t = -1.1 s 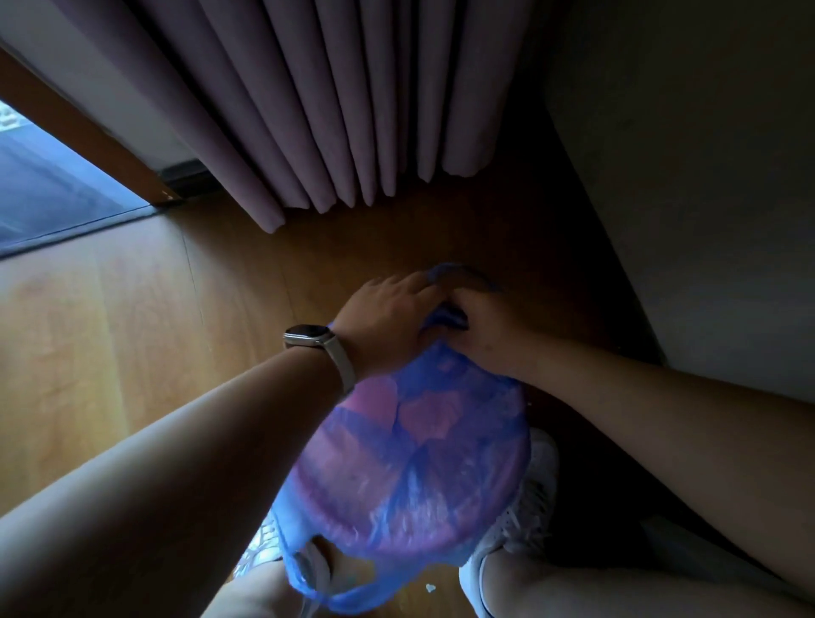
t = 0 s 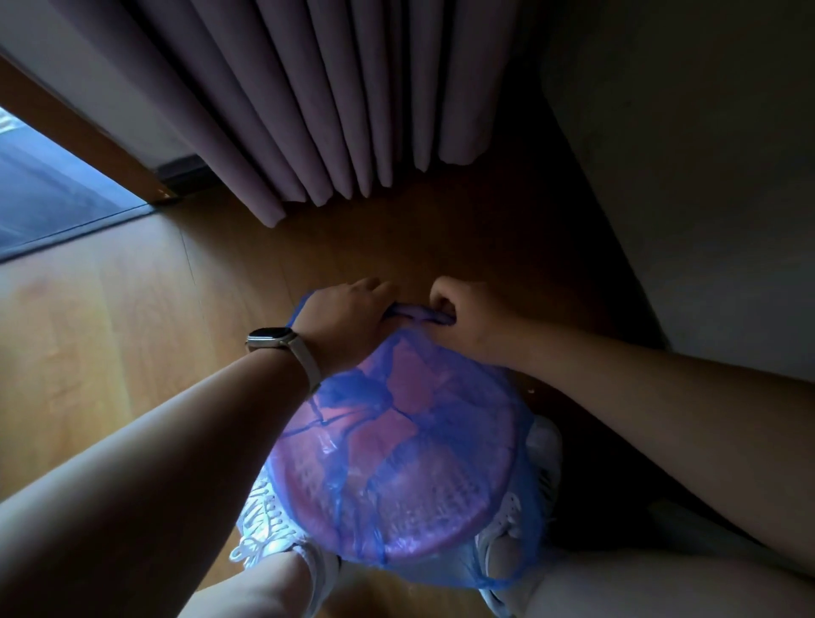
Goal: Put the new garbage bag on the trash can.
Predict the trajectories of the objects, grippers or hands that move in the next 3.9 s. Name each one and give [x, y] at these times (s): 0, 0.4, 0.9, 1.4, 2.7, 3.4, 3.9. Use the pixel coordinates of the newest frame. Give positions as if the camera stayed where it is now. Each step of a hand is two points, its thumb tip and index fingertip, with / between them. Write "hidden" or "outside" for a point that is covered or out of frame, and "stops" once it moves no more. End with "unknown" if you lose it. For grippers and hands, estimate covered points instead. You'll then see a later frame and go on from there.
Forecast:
blue plastic garbage bag: [400, 440] [401, 407] [404, 406] [422, 427] [423, 411] [430, 405] [437, 354]
pink round trash can: [395, 436] [389, 407] [398, 406] [416, 423] [423, 405] [430, 401] [433, 345]
left hand: [412, 315]/[387, 304] [362, 296]/[339, 297] [368, 298]/[345, 295] [454, 313]/[444, 303] [416, 290]/[388, 292] [431, 286]/[399, 287] [369, 251]/[347, 281]
right hand: [418, 326]/[439, 315] [435, 293]/[455, 307] [469, 285]/[468, 290] [473, 341]/[485, 330] [463, 313]/[471, 284] [459, 298]/[486, 300] [493, 287]/[504, 253]

